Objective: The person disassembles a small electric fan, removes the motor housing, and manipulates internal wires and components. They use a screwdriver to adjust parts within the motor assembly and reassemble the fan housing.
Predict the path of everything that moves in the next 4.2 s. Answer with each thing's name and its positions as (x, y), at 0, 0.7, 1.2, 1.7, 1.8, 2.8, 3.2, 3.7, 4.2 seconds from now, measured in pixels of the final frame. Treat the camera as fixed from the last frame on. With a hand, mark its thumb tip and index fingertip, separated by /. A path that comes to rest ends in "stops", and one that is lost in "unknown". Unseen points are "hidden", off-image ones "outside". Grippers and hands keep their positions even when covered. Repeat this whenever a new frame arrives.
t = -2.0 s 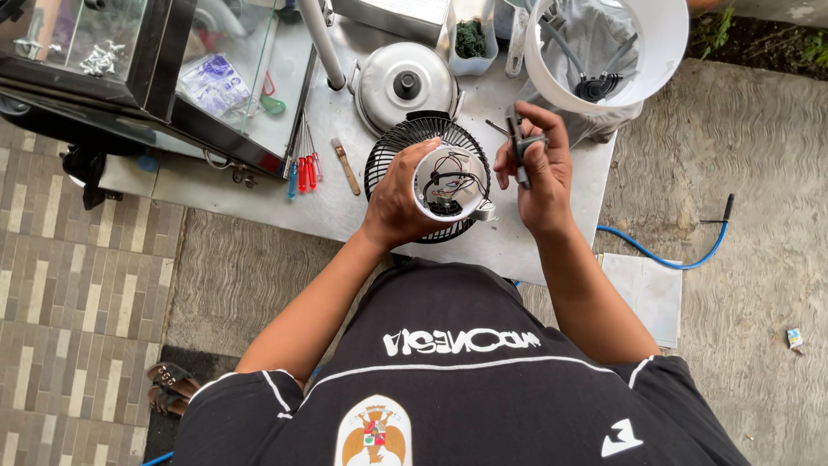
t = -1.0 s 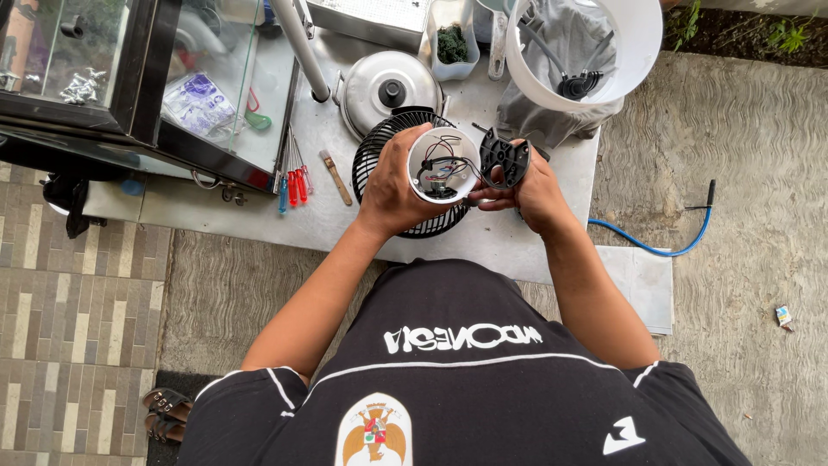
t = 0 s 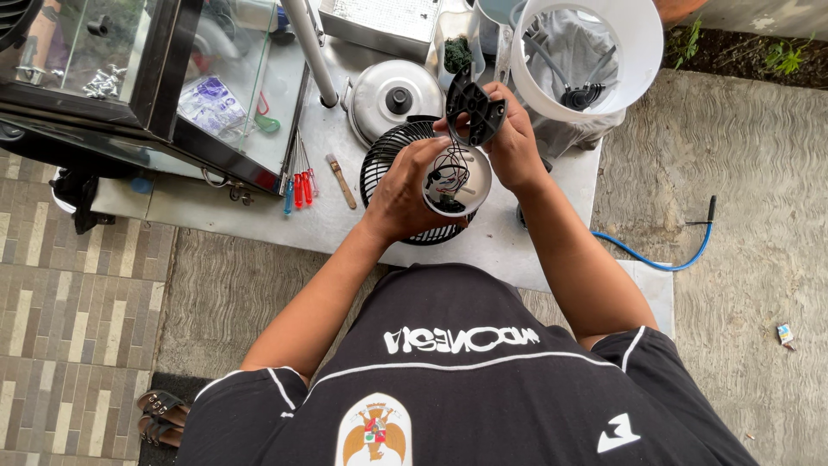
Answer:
small fan with white housing and black grille: (440, 179) (434, 182) (433, 183) (432, 183) (431, 182) (432, 181) (430, 180) (422, 174) (421, 175)
round black plastic mounting plate: (474, 110) (473, 163) (455, 179) (455, 166) (457, 166) (441, 175) (439, 175) (430, 174) (428, 175)
small silver wired motor: (475, 123) (423, 119) stops
left hand: (467, 221)/(445, 141) (461, 224)/(445, 137) (467, 216)/(444, 138) (464, 210)/(439, 135) (462, 213)/(438, 135) (459, 212)/(423, 130) (454, 203)/(428, 133) (450, 204)/(418, 139) (447, 207)/(415, 141)
right hand: (498, 96)/(473, 106) (471, 158)/(490, 156) (435, 175)/(458, 154) (454, 175)/(455, 153) (452, 177)/(456, 156) (447, 181)/(450, 165) (441, 179)/(445, 165) (436, 179)/(440, 163) (434, 179)/(440, 162)

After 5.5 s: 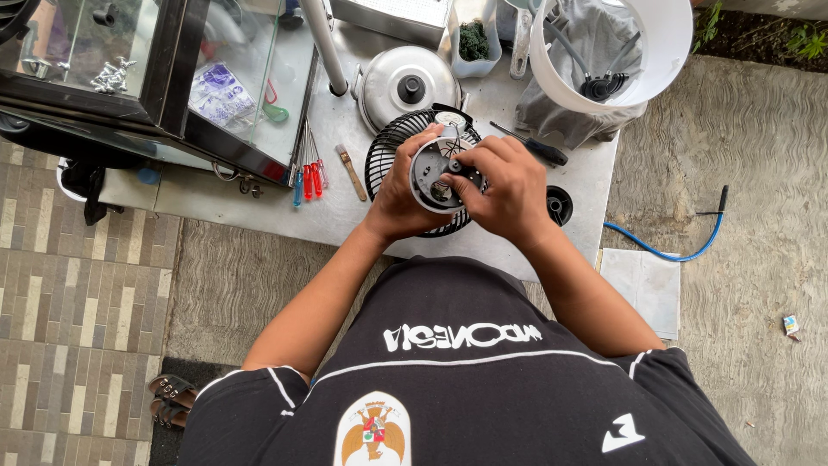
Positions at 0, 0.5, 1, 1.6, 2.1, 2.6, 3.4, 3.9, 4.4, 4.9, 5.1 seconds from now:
round black plastic mounting plate: (442, 172) (448, 169) (442, 170) (486, 158) (509, 134) (511, 140) (502, 231) (476, 246) (461, 172) stops
small silver wired motor: (450, 122) (450, 122) (450, 122) (450, 122) (450, 122) (461, 126) (444, 197) (445, 248) (438, 227) stops
left hand: (459, 204)/(433, 134) (461, 204)/(433, 133) (463, 206)/(434, 130) (464, 209)/(438, 135) (464, 212)/(442, 136) (466, 216)/(445, 140) (460, 186)/(431, 121) (466, 206)/(439, 129) (463, 215)/(438, 129) stops
right hand: (446, 179)/(459, 162) (455, 174)/(467, 159) (448, 178)/(455, 158) (492, 156)/(486, 139) (522, 133)/(510, 121) (525, 126)/(504, 124) (497, 209)/(483, 223) (467, 237)/(456, 233) (459, 169)/(458, 147) (463, 175)/(449, 159) (471, 174)/(454, 160)

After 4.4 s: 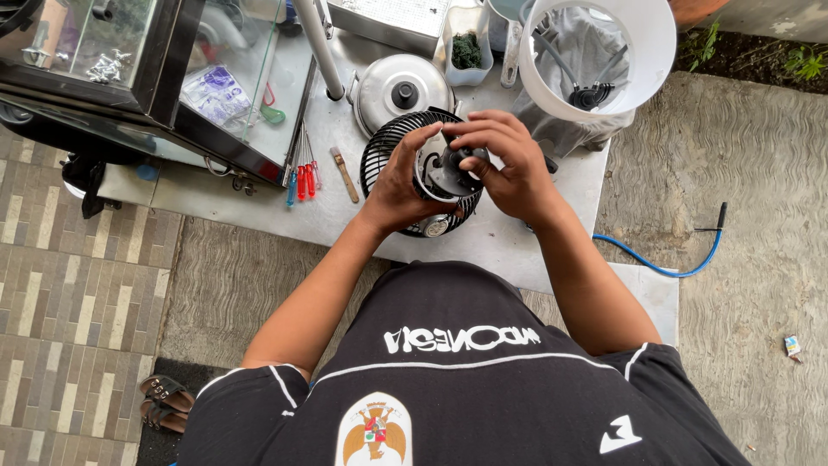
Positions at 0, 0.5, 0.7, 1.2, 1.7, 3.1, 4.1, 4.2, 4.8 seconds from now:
round black plastic mounting plate: (459, 168) (452, 169) (455, 169) (458, 168) (457, 167) (447, 180) stops
left hand: (461, 213)/(437, 126) (465, 211)/(443, 127) (463, 212)/(447, 125) (454, 220)/(441, 116) (438, 201)/(440, 121) (456, 215)/(439, 141) (459, 237)/(438, 140) stops
right hand: (457, 165)/(457, 144) (461, 172)/(448, 156) (469, 171)/(453, 157) (471, 174)/(453, 161) (464, 175)/(447, 156) (452, 197)/(447, 168) (450, 197)/(451, 169) (452, 199)/(447, 170) (450, 195)/(443, 170)

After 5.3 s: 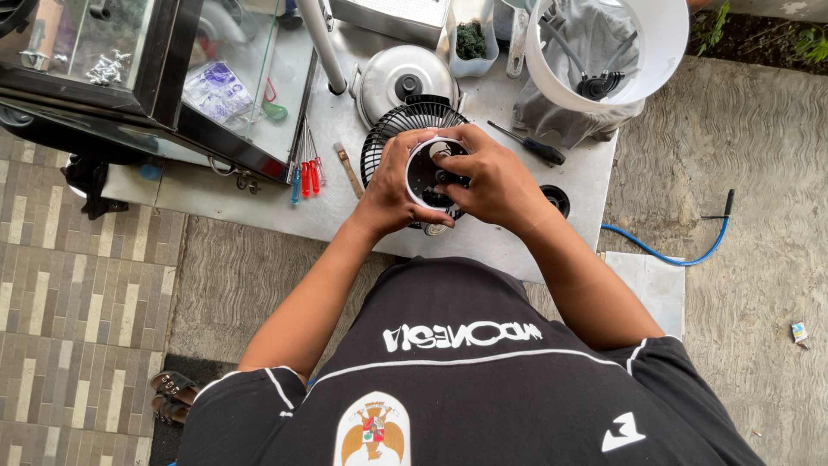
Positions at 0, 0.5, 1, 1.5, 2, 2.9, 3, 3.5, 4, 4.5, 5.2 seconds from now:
small fan with white housing and black grille: (430, 166) (429, 166) (430, 163) (431, 163) (433, 161) (412, 164) (409, 161) (404, 162) (409, 177) stops
round black plastic mounting plate: (440, 173) (439, 171) (439, 162) (440, 161) (442, 160) (411, 166) (403, 160) (393, 162) (405, 185) (413, 206) (415, 201)
small silver wired motor: (435, 229) (435, 229) (435, 229) (435, 229) (435, 229) (435, 229) (435, 229) (443, 205) (452, 181) (442, 182) (444, 181)
left hand: (454, 231)/(433, 136) (455, 226)/(431, 133) (426, 171)/(428, 126) (426, 170)/(426, 127) (427, 168)/(430, 125) (408, 151)/(406, 131) (397, 145)/(395, 133) (386, 146)/(385, 131) (392, 175)/(384, 155) (403, 199)/(403, 163) (399, 198)/(394, 161)
right hand: (442, 190)/(434, 165) (442, 186)/(439, 159) (449, 176)/(460, 134) (464, 161)/(450, 127) (461, 160)/(447, 124) (461, 170)/(449, 127) (450, 194)/(454, 139) (456, 168)/(446, 152) (418, 180)/(427, 155) (416, 192)/(424, 176) (420, 186)/(427, 168)

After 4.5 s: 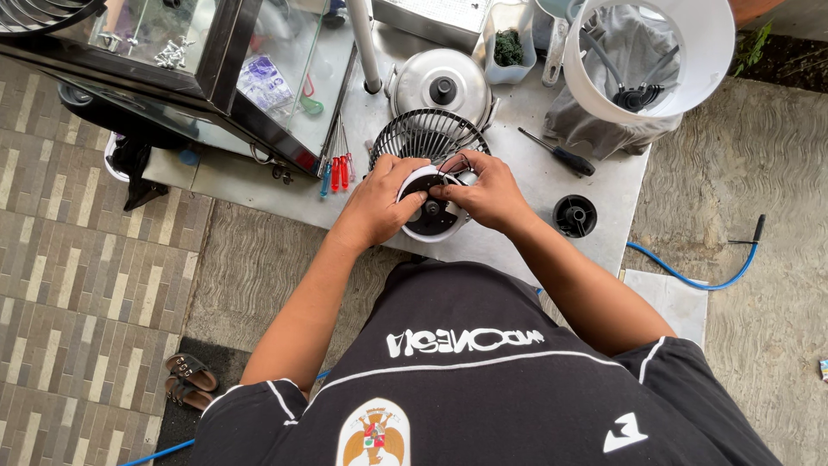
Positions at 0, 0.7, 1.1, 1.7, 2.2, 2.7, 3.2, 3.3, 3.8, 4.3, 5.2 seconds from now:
round black plastic mounting plate: (431, 206) (433, 202) (435, 199) (434, 187) (428, 187) (431, 191) (431, 190) (429, 190) (433, 186) (432, 187) (428, 182)
left hand: (421, 198)/(424, 163) (417, 197)/(416, 160) (418, 193)/(419, 158) (406, 178)/(404, 146) (405, 175)/(398, 165) (408, 183)/(397, 168) (404, 182)/(408, 155) (405, 181)/(405, 156) (413, 178)/(408, 153) (424, 171)/(427, 145) (420, 168)/(419, 141)
right hand: (435, 193)/(444, 178) (439, 187)/(447, 170) (444, 187)/(447, 169) (449, 174)/(453, 164) (443, 174)/(449, 165) (442, 176)/(450, 165) (446, 175)/(452, 165) (442, 177)/(450, 164) (439, 174)/(454, 165) (438, 174)/(451, 163) (446, 198)/(444, 147)

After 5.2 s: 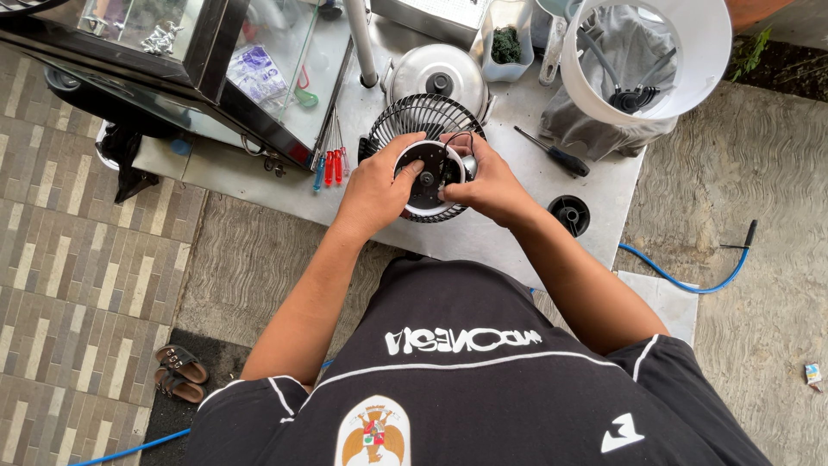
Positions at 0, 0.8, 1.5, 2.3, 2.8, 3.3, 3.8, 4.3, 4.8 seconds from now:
small fan with white housing and black grille: (427, 164) (426, 165) (426, 162) (429, 163) (421, 159) (422, 157) (429, 159) (445, 156) (445, 151)
round black plastic mounting plate: (427, 177) (425, 180) (426, 178) (429, 177) (417, 166) (416, 165) (431, 174) (446, 174) (430, 158)
small silver wired motor: (468, 166) (466, 167) (468, 163) (486, 168) (476, 178) (471, 191) stops
black-handled screwdriver: (555, 153) (555, 153) (555, 153) (555, 153) (555, 153) (555, 153) (549, 148) (554, 153) (575, 77)
left hand: (420, 164)/(419, 136) (418, 170)/(420, 142) (422, 194)/(417, 139) (422, 190)/(422, 138) (412, 181)/(408, 128) (412, 178)/(408, 127) (422, 187)/(423, 134) (437, 187)/(442, 134) (420, 172)/(428, 121)
right hand: (445, 194)/(444, 143) (431, 206)/(440, 147) (438, 198)/(444, 149) (474, 159)/(465, 153) (470, 182)/(463, 163) (470, 180)/(471, 157) (554, 166)/(564, 145) (566, 172)/(566, 155) (591, 92)/(605, 71)

